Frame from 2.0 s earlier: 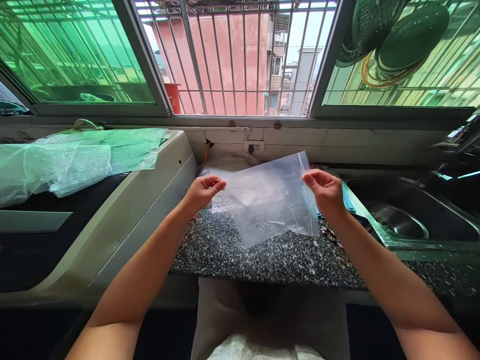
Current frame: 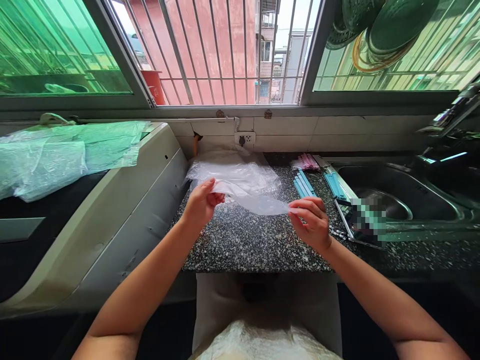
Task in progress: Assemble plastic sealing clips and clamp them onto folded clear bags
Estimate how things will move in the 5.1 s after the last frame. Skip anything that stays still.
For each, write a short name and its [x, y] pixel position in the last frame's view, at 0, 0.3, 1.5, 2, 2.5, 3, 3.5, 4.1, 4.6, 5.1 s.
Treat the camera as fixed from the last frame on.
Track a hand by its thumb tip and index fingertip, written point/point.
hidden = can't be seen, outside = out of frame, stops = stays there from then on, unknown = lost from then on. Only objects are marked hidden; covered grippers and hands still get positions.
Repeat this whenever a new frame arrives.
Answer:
clear plastic zip bag: [251, 198] [255, 201] [246, 200] [267, 197] [250, 187] [270, 226] [266, 233] [262, 229] [261, 233] [259, 237]
left hand: [217, 177]/[218, 186] [224, 190]/[224, 185] [252, 186]/[253, 179] [277, 178]/[275, 183] [255, 155]/[254, 163] [238, 153]/[229, 163] [243, 189]/[235, 192] [248, 186]/[243, 190] [247, 190]/[243, 194] [249, 192]/[245, 194]
right hand: [291, 212]/[287, 215] [298, 199]/[295, 202] [288, 188]/[286, 192] [286, 188]/[283, 193] [285, 196]/[284, 200] [325, 198]/[320, 201] [297, 198]/[298, 202] [263, 185]/[262, 183] [249, 193]/[253, 196] [250, 194]/[254, 197]

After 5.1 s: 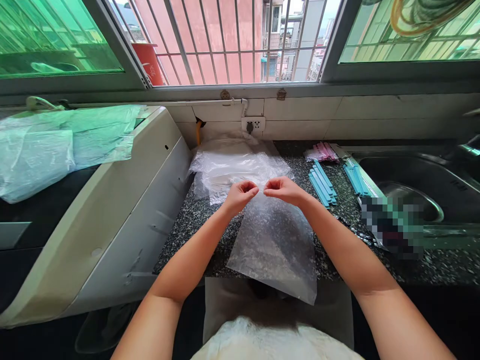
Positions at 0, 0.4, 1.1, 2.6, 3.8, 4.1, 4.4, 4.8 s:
clear plastic zip bag: [274, 242] [273, 243] [271, 244] [266, 243] [263, 242] [264, 242] [263, 238] [263, 238]

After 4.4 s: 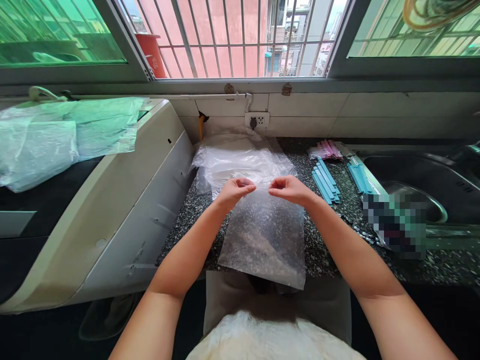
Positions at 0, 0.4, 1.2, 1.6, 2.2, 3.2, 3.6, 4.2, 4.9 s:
left hand: [259, 187]/[253, 189] [259, 187]/[253, 190] [259, 191]/[253, 192] [259, 190]/[253, 191] [255, 186]/[253, 182] [257, 197]/[255, 201] stops

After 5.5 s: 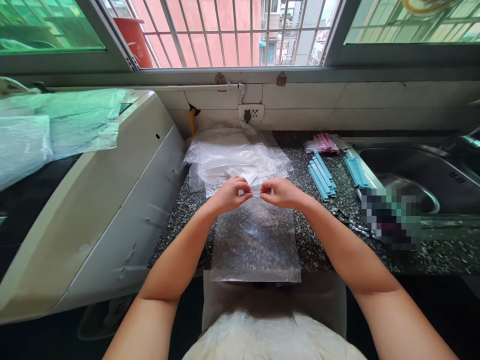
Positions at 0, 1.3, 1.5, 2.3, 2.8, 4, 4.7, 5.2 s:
clear plastic zip bag: [255, 235] [252, 232] [253, 230] [255, 231] [252, 234] [250, 231] [247, 230] [245, 230]
right hand: [262, 194]/[263, 199] [268, 193]/[268, 196] [267, 190]/[269, 193] [270, 191]/[271, 194] [266, 193]/[268, 197] [267, 192]/[270, 196] [263, 192]/[265, 196] [262, 193]/[264, 196]

